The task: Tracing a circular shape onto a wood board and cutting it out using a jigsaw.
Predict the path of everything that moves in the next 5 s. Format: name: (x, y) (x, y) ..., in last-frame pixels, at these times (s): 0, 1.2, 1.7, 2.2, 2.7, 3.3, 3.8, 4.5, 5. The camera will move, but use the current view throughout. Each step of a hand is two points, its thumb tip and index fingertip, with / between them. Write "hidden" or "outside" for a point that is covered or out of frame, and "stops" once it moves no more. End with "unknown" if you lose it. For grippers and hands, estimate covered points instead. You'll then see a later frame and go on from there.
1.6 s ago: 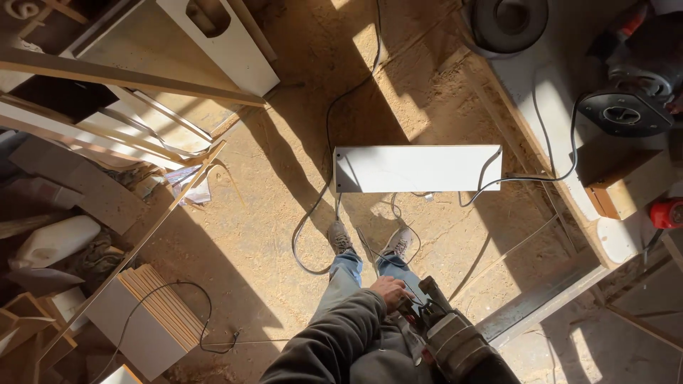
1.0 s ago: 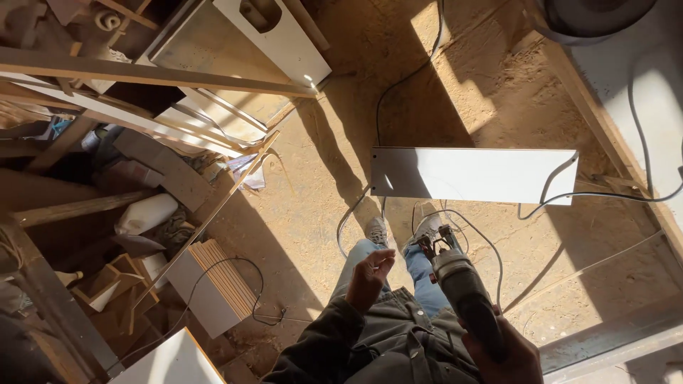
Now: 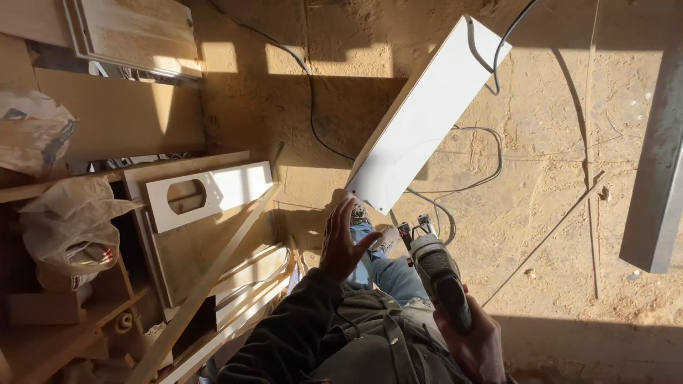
grey and black corded jigsaw: (438, 272) (398, 244) (398, 246) (396, 254) (395, 257) (394, 253) (395, 258) stops
left hand: (379, 238)/(352, 201) (375, 207)/(378, 198) (375, 209)/(377, 200) (374, 207)/(377, 199) (374, 205)/(377, 198) stops
right hand: (437, 315)/(445, 299) (386, 276)/(399, 270) (400, 277)/(404, 272) (395, 287)/(411, 279) (394, 292)/(412, 275) (395, 285)/(406, 280) (395, 292)/(410, 284) (394, 295)/(414, 284) (395, 294)/(417, 283)

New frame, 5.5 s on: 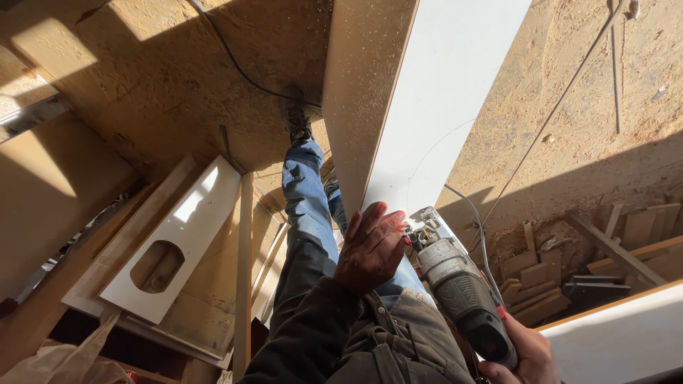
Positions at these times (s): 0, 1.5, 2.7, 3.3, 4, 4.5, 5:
grey and black corded jigsaw: (457, 285) (458, 280) (455, 275) (452, 270) (451, 265) (448, 262) (448, 257)
left hand: (403, 241)/(401, 226) (401, 238)/(398, 228) (396, 228)/(392, 180) (399, 220)/(398, 177) (397, 209)/(400, 173) (398, 204)/(402, 172) (400, 203)/(401, 172)
right hand: (486, 360)/(498, 302) (488, 351)/(492, 294) (484, 346)/(484, 299) (482, 343)/(472, 301) (484, 341)/(466, 314) (481, 339)/(457, 324) (481, 334)/(451, 309)

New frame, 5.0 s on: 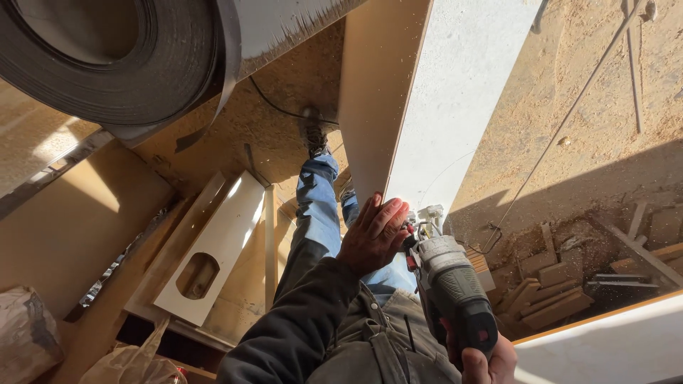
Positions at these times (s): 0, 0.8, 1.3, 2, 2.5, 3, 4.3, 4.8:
grey and black corded jigsaw: (450, 279) (452, 272) (451, 265) (449, 262) (450, 261) (448, 262) (450, 245) (449, 241)
left hand: (407, 232)/(407, 207) (407, 229)/(402, 204) (401, 225)/(398, 201) (407, 190)/(423, 163) (410, 197)/(430, 174) (410, 195)/(431, 172) (509, 55)/(534, 36) (507, 58)/(512, 46)
right hand: (475, 349)/(453, 324) (479, 341)/(455, 316) (477, 332)/(452, 310) (473, 332)/(446, 303) (475, 326)/(448, 296) (471, 326)/(444, 302) (475, 312)/(434, 296) (474, 306)/(432, 300)

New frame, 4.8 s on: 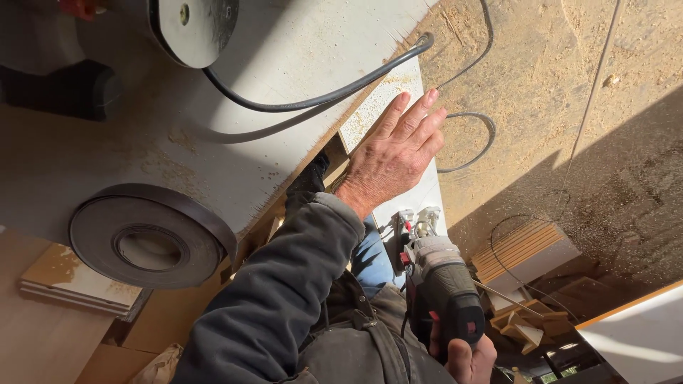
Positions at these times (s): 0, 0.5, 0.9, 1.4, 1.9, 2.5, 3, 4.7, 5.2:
grey and black corded jigsaw: (443, 278) (442, 274) (443, 270) (446, 263) (443, 262) (444, 259) (449, 252) hidden hidden
left hand: (429, 143)/(431, 131) (430, 145)/(430, 133) (430, 143)/(432, 130) (431, 142)/(434, 131) (435, 141)/(434, 131) (435, 138)/(434, 134) (441, 141)/(435, 129) (449, 151)/(439, 121) (449, 150)/(438, 122)
right hand: (462, 338)/(443, 327) (463, 334)/(436, 317) (464, 330)/(434, 315) (469, 326)/(435, 300) (466, 326)/(432, 299) (466, 318)/(427, 299) (474, 316)/(429, 296) unknown

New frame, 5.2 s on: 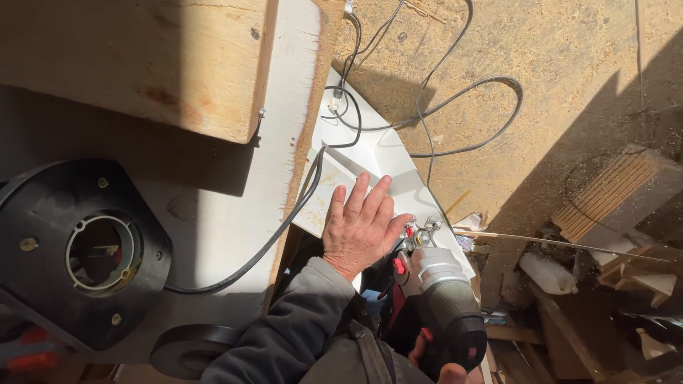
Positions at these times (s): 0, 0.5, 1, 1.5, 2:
grey and black corded jigsaw: hidden (451, 293) (573, 352) (623, 304) hidden
left hand: (408, 216)/(386, 197) (405, 214)/(388, 199) (387, 218)/(386, 198) (384, 272)/(360, 259) (441, 260)/(401, 254)

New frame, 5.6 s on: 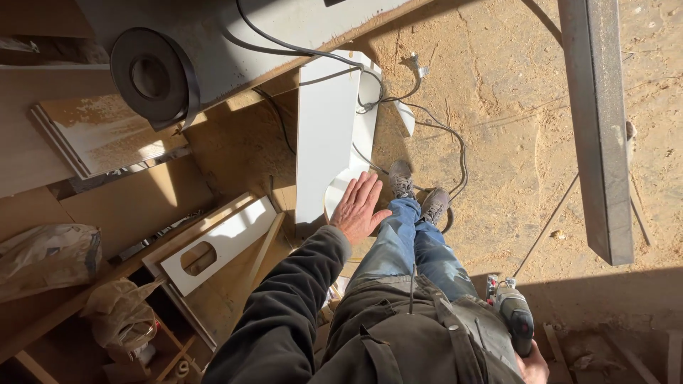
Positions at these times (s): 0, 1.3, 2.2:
grey and black corded jigsaw: hidden (524, 317) (499, 291)
left hand: (390, 214)/(379, 184) (348, 240)/(318, 221) (333, 275)/(327, 268)

